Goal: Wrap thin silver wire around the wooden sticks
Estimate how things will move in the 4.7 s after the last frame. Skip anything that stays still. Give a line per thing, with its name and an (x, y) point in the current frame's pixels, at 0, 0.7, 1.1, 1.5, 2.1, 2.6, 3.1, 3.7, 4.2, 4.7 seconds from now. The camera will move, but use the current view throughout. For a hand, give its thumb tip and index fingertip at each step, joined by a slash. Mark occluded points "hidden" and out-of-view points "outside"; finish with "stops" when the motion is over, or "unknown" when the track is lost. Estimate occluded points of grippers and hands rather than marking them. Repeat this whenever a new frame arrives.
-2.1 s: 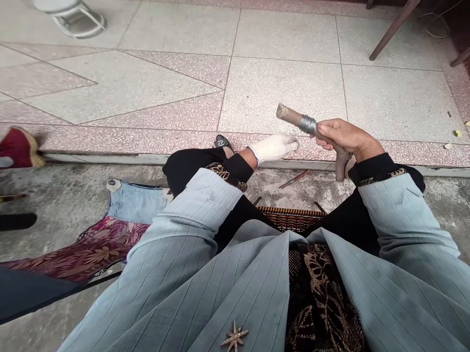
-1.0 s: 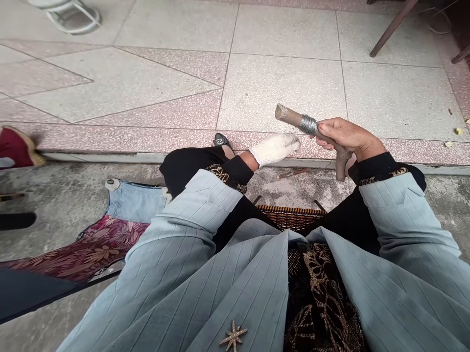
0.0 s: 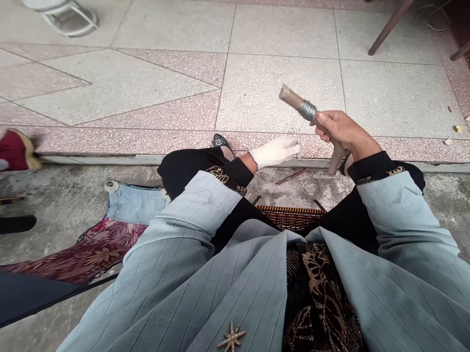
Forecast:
forked wooden stick: (317, 119) (314, 147) (309, 141) (317, 118) (308, 165) (316, 121) (312, 158) (310, 144) (318, 122) (322, 156)
thin silver wire: (308, 110) (305, 146) (299, 139) (310, 108) (300, 167) (308, 115) (303, 160) (303, 144) (310, 115) (316, 155)
left hand: (303, 146)/(300, 157) (288, 140)/(285, 147) (290, 142)/(285, 146) (296, 142)/(293, 151) (290, 151)/(285, 156) (299, 147)/(297, 158) (295, 152)/(291, 158) (297, 153)/(291, 161) (303, 147)/(302, 158) unknown
right hand: (312, 113)/(314, 128) (314, 153)/(318, 155) (304, 149)/(314, 149) (316, 108)/(314, 127) (309, 168)/(324, 168) (313, 117)/(317, 133) (312, 160)/(325, 165) (307, 147)/(316, 149) (314, 116)/(317, 130) (326, 151)/(323, 163)

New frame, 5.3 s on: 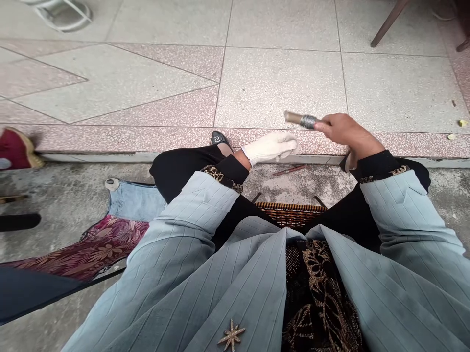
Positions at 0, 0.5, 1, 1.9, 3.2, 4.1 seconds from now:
forked wooden stick: (317, 124) (321, 113) (312, 165) (327, 105) (324, 108) (321, 122)
thin silver wire: (308, 121) (315, 102) (305, 168) (323, 94) (318, 97) (312, 124)
left hand: (299, 146)/(297, 155) (300, 146)/(297, 155) (292, 144)/(288, 151) (301, 144)/(297, 154) (296, 143)/(295, 152) (287, 116)/(284, 125)
right hand: (311, 129)/(319, 134) (326, 99)/(318, 122) (313, 168)/(326, 168) (336, 94)/(323, 116) (325, 97)/(323, 117) (320, 120)/(325, 134)

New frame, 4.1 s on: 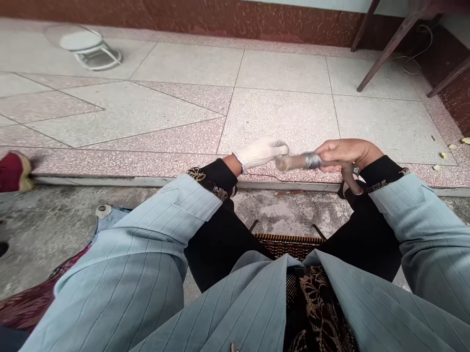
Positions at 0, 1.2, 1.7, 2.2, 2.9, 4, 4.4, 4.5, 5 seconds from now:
forked wooden stick: (320, 160) (324, 140) (309, 162) (321, 129) (312, 184) (318, 173) (312, 168) (313, 147) (327, 126)
thin silver wire: (312, 160) (316, 130) (301, 162) (315, 118) (305, 187) (311, 176) (306, 169) (304, 144) (322, 115)
left hand: (289, 152)/(287, 159) (296, 154)/(294, 162) (296, 166)/(291, 172) (300, 153)/(303, 164) (297, 161)/(292, 169) (295, 161)/(290, 169) (295, 168)/(289, 173) (298, 164)/(292, 173) (303, 160)/(298, 171)
right hand: (320, 160)/(324, 169) (324, 133)/(316, 150) (308, 164)/(316, 166) (322, 118)/(317, 135) (312, 186)/(324, 186) (318, 174)/(324, 180) (310, 169)/(321, 171) (308, 150)/(316, 155) (331, 112)/(324, 131)

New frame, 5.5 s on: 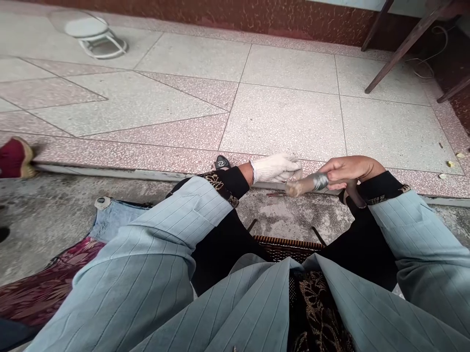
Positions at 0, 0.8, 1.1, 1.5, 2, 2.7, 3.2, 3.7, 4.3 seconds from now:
forked wooden stick: (327, 180) (326, 138) (326, 141) (321, 177) (323, 146) (325, 147) (313, 166) (332, 131) (314, 173)
thin silver wire: (319, 181) (319, 128) (320, 130) (313, 178) (314, 141) (318, 138) (305, 166) (328, 122) (305, 174)
left hand: (305, 166)/(298, 175) (306, 162)/(302, 172) (308, 161)/(303, 174) (305, 173)/(297, 179) (305, 166)/(299, 177) (305, 159)/(300, 171) (305, 174)/(298, 182) (303, 159)/(300, 169) (291, 151)/(288, 165)
right hand: (329, 178)/(329, 188) (326, 128)/(322, 144) (332, 130)/(321, 147) (323, 178)/(327, 185) (315, 148)/(323, 153) (328, 140)/(324, 154) (310, 169)/(318, 170) (337, 121)/(328, 139) (314, 174)/(322, 182)

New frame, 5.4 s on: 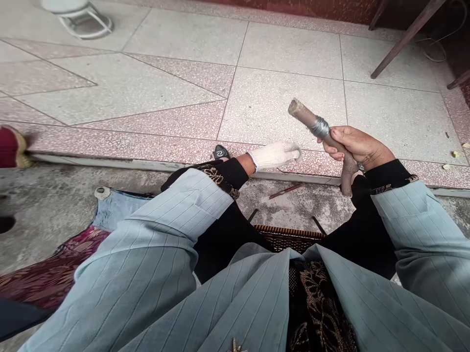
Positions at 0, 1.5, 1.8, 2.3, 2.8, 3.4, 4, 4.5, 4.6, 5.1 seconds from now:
forked wooden stick: (328, 137) (318, 166) (314, 167) (330, 126) (324, 159) (327, 132) (325, 166) (315, 161) (322, 143) (331, 127)
thin silver wire: (319, 128) (310, 167) (305, 168) (324, 116) (315, 159) (319, 126) (317, 167) (308, 162) (313, 140) (324, 118)
left hand: (300, 155)/(297, 162) (300, 159)/(295, 164) (300, 166)/(294, 171) (303, 155)/(300, 162) (295, 153)/(293, 160) (304, 159)/(301, 166) (295, 159)/(293, 164) (299, 151)/(295, 157) (301, 152)/(299, 160) (299, 157)/(297, 162)
right hand: (331, 130)/(323, 144) (319, 168)/(328, 173) (312, 170)/(320, 172) (332, 117)/(326, 133) (323, 161)/(326, 170) (323, 130)/(326, 140) (327, 168)/(333, 175) (313, 166)/(323, 166) (314, 148)/(324, 151) (332, 119)/(330, 133)

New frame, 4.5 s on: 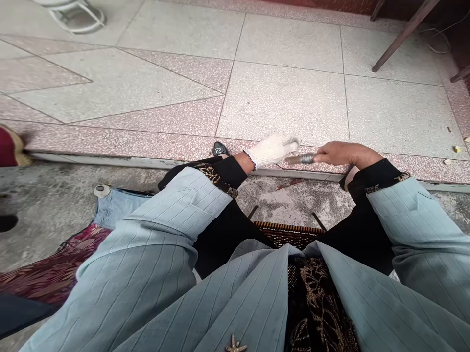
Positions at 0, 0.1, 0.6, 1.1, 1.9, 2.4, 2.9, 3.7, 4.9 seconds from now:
forked wooden stick: (314, 157) (321, 138) (330, 122) (315, 175) (337, 120) (312, 171) (323, 124) (311, 172) (296, 173)
thin silver wire: (307, 158) (312, 135) (323, 113) (307, 178) (333, 109) (303, 173) (316, 115) (303, 175) (284, 163)
left hand: (297, 147)/(294, 154) (300, 148)/(298, 156) (298, 153)/(295, 158) (297, 154)/(294, 160) (296, 151)/(293, 157) (292, 142)/(290, 150) (301, 153)/(296, 160) (294, 149)/(292, 155) (281, 174)/(285, 172)
right hand: (312, 162)/(323, 162) (313, 143)/(324, 146) (331, 114)/(329, 128) (319, 180)/(320, 177) (345, 115)/(330, 130) (310, 175)/(320, 175) (327, 119)/(323, 133) (310, 177)/(321, 176) (289, 165)/(291, 174)

